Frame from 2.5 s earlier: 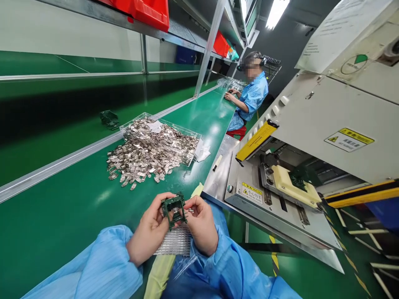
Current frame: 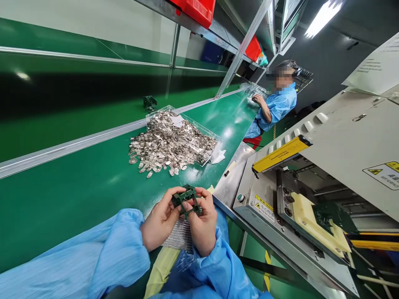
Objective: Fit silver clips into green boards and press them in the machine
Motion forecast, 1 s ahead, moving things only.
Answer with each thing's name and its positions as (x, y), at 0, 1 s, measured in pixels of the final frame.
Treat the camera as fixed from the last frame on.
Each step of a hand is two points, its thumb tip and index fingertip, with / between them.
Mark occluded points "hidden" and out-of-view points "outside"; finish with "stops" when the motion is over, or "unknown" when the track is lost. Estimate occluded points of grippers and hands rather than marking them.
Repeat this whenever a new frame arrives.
green plastic board: (187, 201) (271, 272)
right hand: (187, 203)/(186, 204) outside/(273, 247)

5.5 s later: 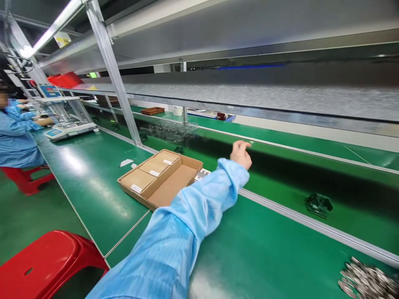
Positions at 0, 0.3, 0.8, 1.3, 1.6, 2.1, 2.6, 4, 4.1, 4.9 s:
left hand: (244, 157)/(250, 149) (192, 140)/(189, 136) unknown

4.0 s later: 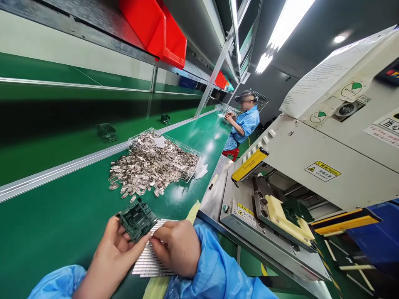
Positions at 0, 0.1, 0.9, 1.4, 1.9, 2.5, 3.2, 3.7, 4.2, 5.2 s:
green plastic board: (138, 220) (137, 218) (149, 223) (151, 227) (145, 231) (150, 245) (181, 247) (181, 217) (183, 218) (180, 215)
sheet of silver strips: (153, 253) (154, 252) (160, 263) (160, 263) (160, 263) (160, 263) (160, 263) (162, 258) (165, 256) (172, 252)
left hand: (154, 233)/(133, 222) (152, 231)/(131, 225) (149, 236)/(143, 214) (148, 236)/(145, 218) (149, 233)/(146, 220) (153, 246)/(149, 229) (185, 251)/(177, 230) (187, 223)/(181, 209) (188, 223)/(180, 208) (183, 218)/(178, 206)
right hand: (153, 241)/(156, 246) (153, 237)/(152, 245) (162, 227)/(158, 228) (155, 229)/(155, 231) (153, 230)/(157, 229) (157, 242)/(167, 239) (189, 242)/(195, 238) (188, 249)/(184, 262) (189, 247)/(181, 265) (189, 251)/(182, 258)

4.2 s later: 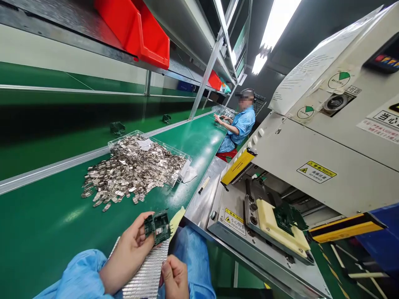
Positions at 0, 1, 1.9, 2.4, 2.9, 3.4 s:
green plastic board: (158, 228) (155, 225) (155, 223) (156, 226) (164, 242) outside
left hand: (162, 234)/(157, 216) (157, 228)/(156, 214) (153, 229)/(153, 213) (153, 232)/(155, 217) (157, 246)/(159, 227) (279, 236)/(267, 206)
right hand: (165, 261)/(156, 282) (170, 264)/(161, 273) (160, 228)/(159, 231) (155, 226)/(164, 225) (158, 269)/(172, 217) outside/(302, 267)

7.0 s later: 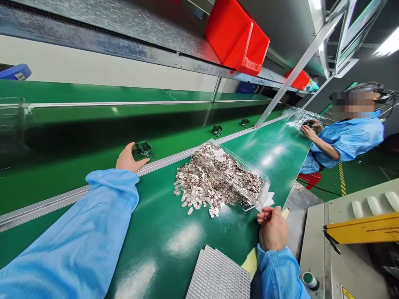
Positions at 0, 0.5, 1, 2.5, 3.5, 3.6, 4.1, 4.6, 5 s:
green plastic board: (143, 149) (186, 148) stops
right hand: (278, 208)/(264, 210) (283, 209)/(262, 212) (281, 209)/(263, 212) (276, 208)/(262, 213) (277, 209)/(261, 213) (277, 209)/(261, 214) (277, 212)/(261, 223) (276, 211)/(260, 222) (271, 211)/(261, 226)

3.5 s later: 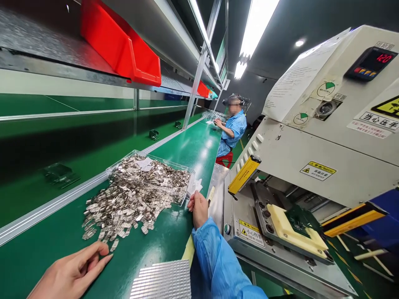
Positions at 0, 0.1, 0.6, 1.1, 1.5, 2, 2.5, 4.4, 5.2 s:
small silver clip: hidden hidden hidden hidden hidden hidden hidden (160, 209) (206, 234)
left hand: (112, 261)/(104, 263) (112, 261)/(104, 263) (112, 256)/(104, 262) (111, 255)/(105, 260) (110, 254)/(104, 261) (109, 254)/(91, 269) (118, 244)/(113, 250) unknown
right hand: (197, 190)/(190, 200) (197, 191)/(190, 200) (198, 193)/(191, 208) (196, 193)/(190, 207) (193, 195)/(191, 211) (160, 221)/(159, 216) (151, 221)/(150, 213) (161, 209)/(158, 211) (208, 234)/(206, 230)

